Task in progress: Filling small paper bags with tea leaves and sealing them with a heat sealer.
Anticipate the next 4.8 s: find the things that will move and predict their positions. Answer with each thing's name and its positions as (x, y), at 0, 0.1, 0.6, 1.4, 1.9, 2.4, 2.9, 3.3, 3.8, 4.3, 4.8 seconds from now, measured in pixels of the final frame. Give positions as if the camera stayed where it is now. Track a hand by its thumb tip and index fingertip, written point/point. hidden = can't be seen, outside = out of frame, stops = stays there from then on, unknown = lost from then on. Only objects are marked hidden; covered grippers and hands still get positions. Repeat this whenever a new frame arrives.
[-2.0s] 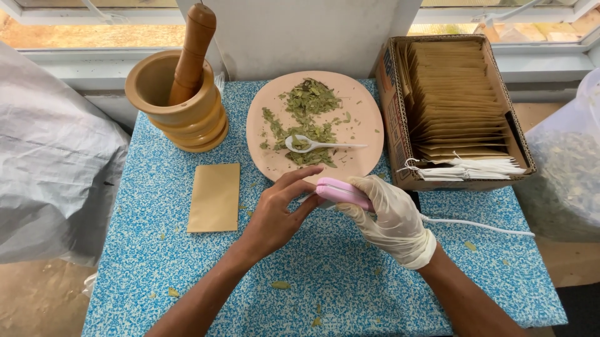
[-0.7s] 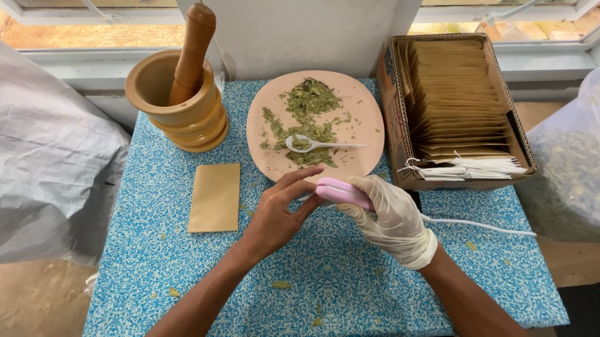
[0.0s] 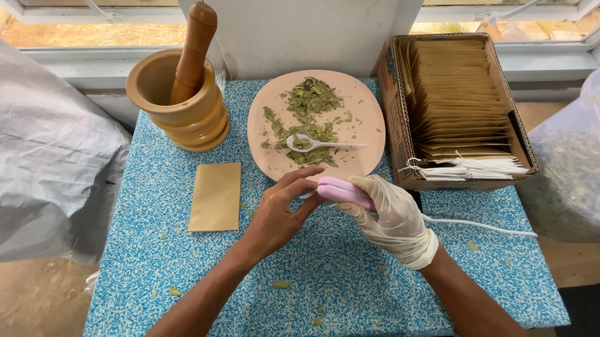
pink heat sealer: (350, 193) (349, 193) (349, 193) (349, 194) (349, 194) (349, 194) (351, 195) (351, 195) (351, 195) (455, 240) (483, 238)
white tea bag: hidden hidden hidden hidden hidden (308, 196) (308, 196) (319, 193) (332, 189) (334, 194) (337, 197)
right hand: (340, 202)/(350, 181) (340, 203)/(350, 181) (339, 203)/(350, 181) (338, 204)/(349, 182) (339, 203)/(350, 182) (337, 203)/(348, 182) (338, 204)/(349, 183) (339, 204)/(350, 182) (335, 206)/(350, 175) (438, 250)/(442, 206) (469, 236)/(482, 208)

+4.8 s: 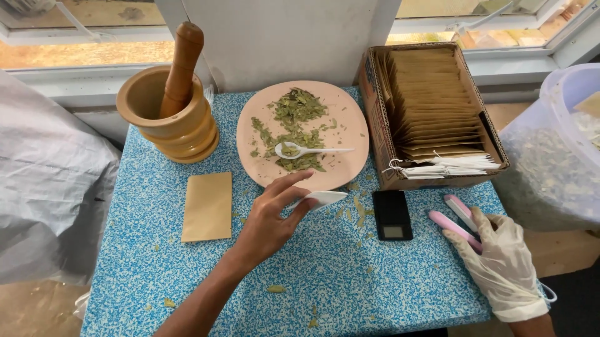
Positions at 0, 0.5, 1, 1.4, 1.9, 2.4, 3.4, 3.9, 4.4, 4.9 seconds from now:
pink heat sealer: (464, 230) (461, 227) (459, 226) (479, 232) stops
right hand: (452, 231)/(462, 203) (450, 239)/(457, 195) (447, 242)/(446, 193) (378, 239)/(395, 189) (306, 201)/(309, 193) (305, 203)/(309, 200) (317, 201)/(320, 201) (318, 200)/(322, 199) (318, 204)/(325, 203) (318, 205)/(331, 205)

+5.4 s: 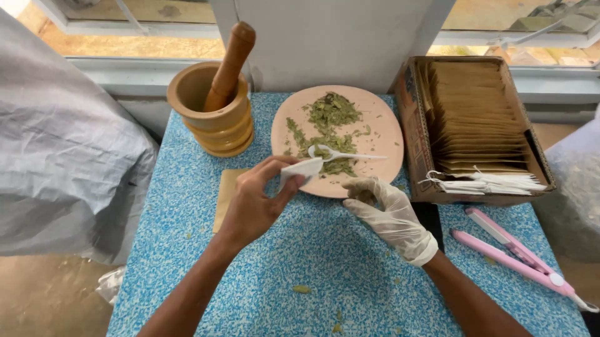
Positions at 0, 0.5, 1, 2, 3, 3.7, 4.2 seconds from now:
white tea bag: (300, 173) (301, 192) (305, 191) (230, 152) (233, 153) (227, 151) (261, 167)
brown paper pouch: (227, 194) (227, 194) (227, 194) (227, 194) (246, 206) (243, 203) (310, 218)
left hand: (305, 182)/(302, 177) (304, 204)/(298, 173) (297, 203)/(308, 196) (233, 163)/(236, 162) (237, 164)/(239, 165) (230, 163)/(234, 160) (266, 180)/(270, 178)
right hand: (342, 203)/(342, 185) (293, 204)/(304, 200) (299, 206)/(306, 200) (250, 183)/(254, 166) (251, 169)/(249, 164) (249, 166)/(252, 164) (327, 185)/(326, 186)

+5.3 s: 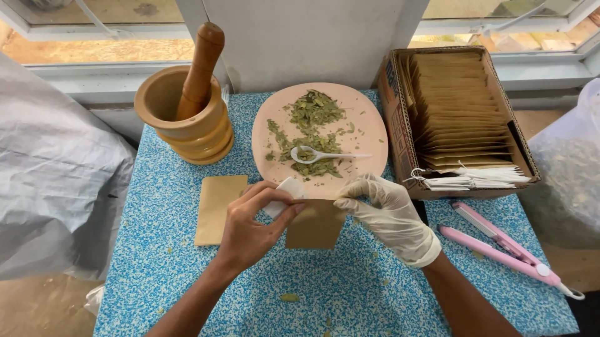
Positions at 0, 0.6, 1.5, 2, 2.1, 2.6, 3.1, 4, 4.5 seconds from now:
white tea bag: (285, 194) (283, 191) (305, 201) (303, 204) (305, 206) (304, 206) (308, 213) (309, 215) (308, 218)
brown paper pouch: (316, 224) (316, 222) (315, 229) (308, 224) (307, 230) (311, 221) (317, 228) (320, 239) (317, 235)
left hand: (300, 209)/(294, 203) (298, 204)/(292, 201) (309, 218)/(311, 214) (309, 221)/(309, 220) (309, 221)/(309, 222) (311, 219)/(310, 221) (319, 233)/(312, 228) stops
right hand: (336, 200)/(337, 197) (344, 196)/(343, 196) (324, 216)/(324, 208) (317, 221)/(314, 209) (318, 219)/(315, 210) (318, 225)/(316, 208) (321, 222)/(315, 226) stops

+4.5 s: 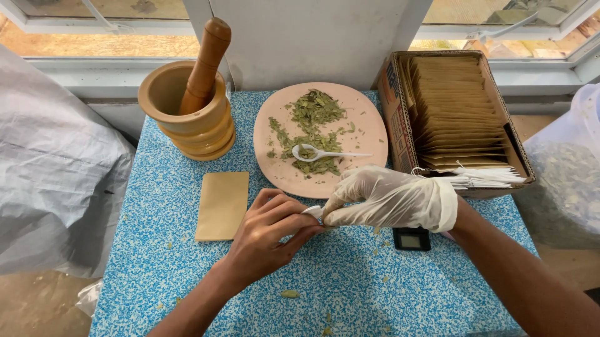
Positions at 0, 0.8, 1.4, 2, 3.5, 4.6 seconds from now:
white tea bag: (313, 213) (305, 199) (279, 183) (287, 201) (289, 168) (295, 180)
brown paper pouch: (326, 227) (325, 225) (309, 198) (301, 198) (312, 197) (314, 195)
left hand: (324, 232)/(317, 227) (318, 227)/(309, 209) (295, 195)/(285, 196) (311, 205)/(298, 210) (322, 214)/(294, 175) (297, 194)/(297, 195)
right hand: (329, 222)/(322, 225) (341, 217)/(338, 216) (325, 195)/(332, 205) (317, 207)/(322, 212) (326, 186)/(326, 181) (320, 199)/(322, 186)

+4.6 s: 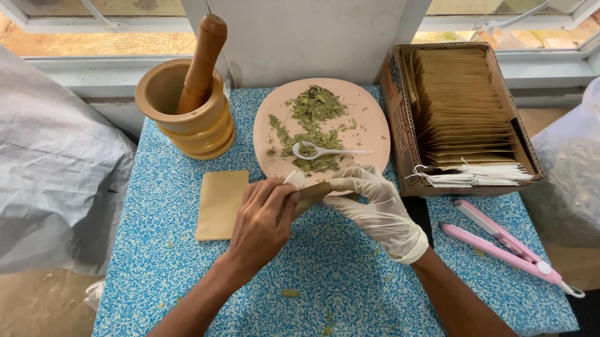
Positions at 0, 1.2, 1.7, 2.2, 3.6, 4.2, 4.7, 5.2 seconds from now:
white tea bag: (294, 180) (290, 180) (277, 178) (271, 172) (264, 182) (269, 183) stops
brown paper pouch: (314, 195) (313, 204) (315, 188) (314, 192) (316, 176) (321, 178) (324, 170) (324, 175)
left hand: (297, 194)/(297, 195) (300, 196)/(300, 195) (292, 186)/(291, 191) (278, 178)/(285, 184) (287, 183)/(284, 186) (285, 186)/(285, 186) (290, 190)/(287, 187) (289, 189)/(287, 189)
right hand: (320, 199)/(323, 185) (336, 184)/(337, 181) (343, 184)/(345, 181) (342, 181)/(344, 184) (355, 184)/(353, 172) (351, 177)/(351, 173) (354, 180)/(352, 163) (355, 186)/(354, 181)

